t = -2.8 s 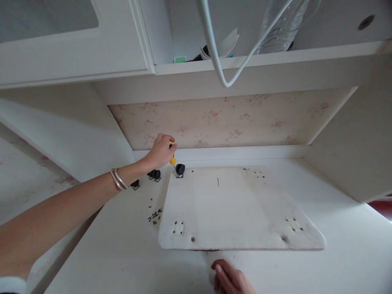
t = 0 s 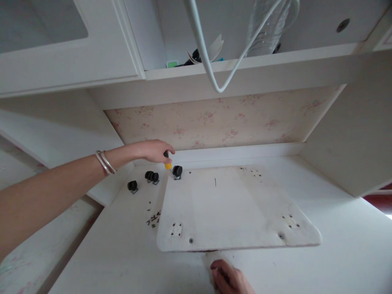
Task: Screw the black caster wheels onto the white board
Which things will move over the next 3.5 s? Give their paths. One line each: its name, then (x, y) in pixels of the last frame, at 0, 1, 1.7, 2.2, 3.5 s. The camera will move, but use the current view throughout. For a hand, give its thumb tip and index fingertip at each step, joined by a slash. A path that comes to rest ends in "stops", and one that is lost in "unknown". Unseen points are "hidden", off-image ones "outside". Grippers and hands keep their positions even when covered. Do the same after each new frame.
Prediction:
yellow and black screwdriver: (168, 165) (168, 166) (164, 169) (165, 174) (164, 169)
left hand: (171, 160)/(172, 155) (166, 167)/(169, 163) (166, 166)/(155, 169) (166, 172)/(160, 171) (163, 168)/(158, 169)
right hand: (213, 269)/(211, 274) (212, 273)/(211, 277) (228, 248)/(216, 257) (237, 234)/(226, 255) (245, 236)/(234, 256)

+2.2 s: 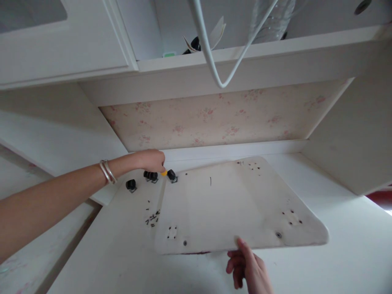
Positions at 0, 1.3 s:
right hand: (239, 236)/(228, 256) (247, 237)/(236, 257)

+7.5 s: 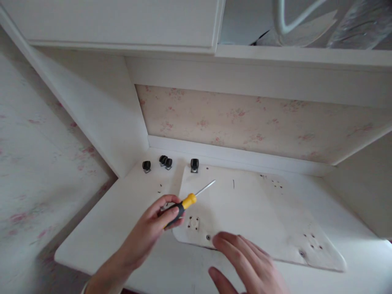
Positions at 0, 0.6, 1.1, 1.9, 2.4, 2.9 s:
yellow and black screwdriver: (189, 201) (198, 190) (194, 156) (186, 156) (183, 155) (189, 154)
white board: (251, 214) (251, 214) (245, 214) (244, 215) (242, 214) (240, 214)
left hand: (177, 206)/(179, 202) (166, 214)/(172, 214) (174, 224)/(181, 226) stops

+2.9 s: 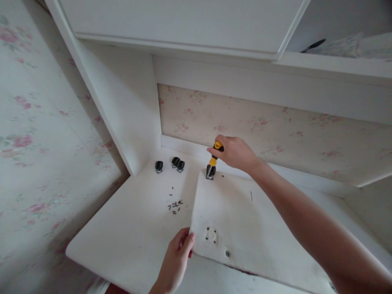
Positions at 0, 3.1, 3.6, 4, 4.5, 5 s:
yellow and black screwdriver: (213, 160) hidden hidden hidden (249, 183) (229, 166)
small dark screw: hidden (208, 199) (209, 202) (213, 180) (217, 162) (203, 163)
left hand: (194, 232)/(197, 237) (207, 202)/(204, 206) (212, 204)/(206, 213) (213, 205)/(212, 208) (185, 215)/(185, 219) (174, 226)/(175, 230)

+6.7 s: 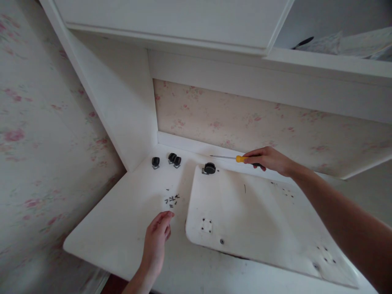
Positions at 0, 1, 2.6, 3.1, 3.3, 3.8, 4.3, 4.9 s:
yellow and black screwdriver: (240, 159) (210, 152) (205, 154) (207, 148) (210, 146) (202, 145) (204, 149) (205, 150)
small dark screw: (211, 155) (201, 166) hidden hidden hidden (202, 170) stops
left hand: (172, 213)/(174, 218) (158, 221)/(159, 222) (161, 212)/(161, 215) (211, 153)/(206, 138) (220, 146)/(214, 136) (204, 138)/(207, 127) (210, 136)/(207, 137) (213, 143)/(215, 138)
right hand: (243, 160)/(241, 160) (212, 152)/(211, 151) (206, 154)/(208, 152) (183, 128)/(192, 144) (188, 125)/(198, 145) (224, 116)/(220, 127) (288, 228)/(255, 231) (279, 248)/(249, 248)

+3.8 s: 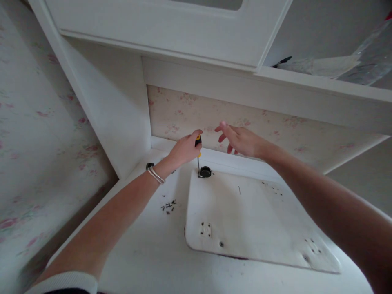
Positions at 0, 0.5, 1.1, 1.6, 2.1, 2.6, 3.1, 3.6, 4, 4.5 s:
left hand: (201, 143)/(203, 132) (206, 141)/(203, 142) (210, 148)/(210, 143) (212, 146)/(209, 142) (215, 144)/(212, 141) (211, 147)/(208, 143) (208, 147)/(200, 146) (209, 149)/(199, 147) (206, 153)/(206, 151) (205, 153)/(203, 151)
right hand: (220, 124)/(215, 133) (282, 225)/(253, 231) (274, 245)/(248, 248) (268, 245)/(243, 247) stops

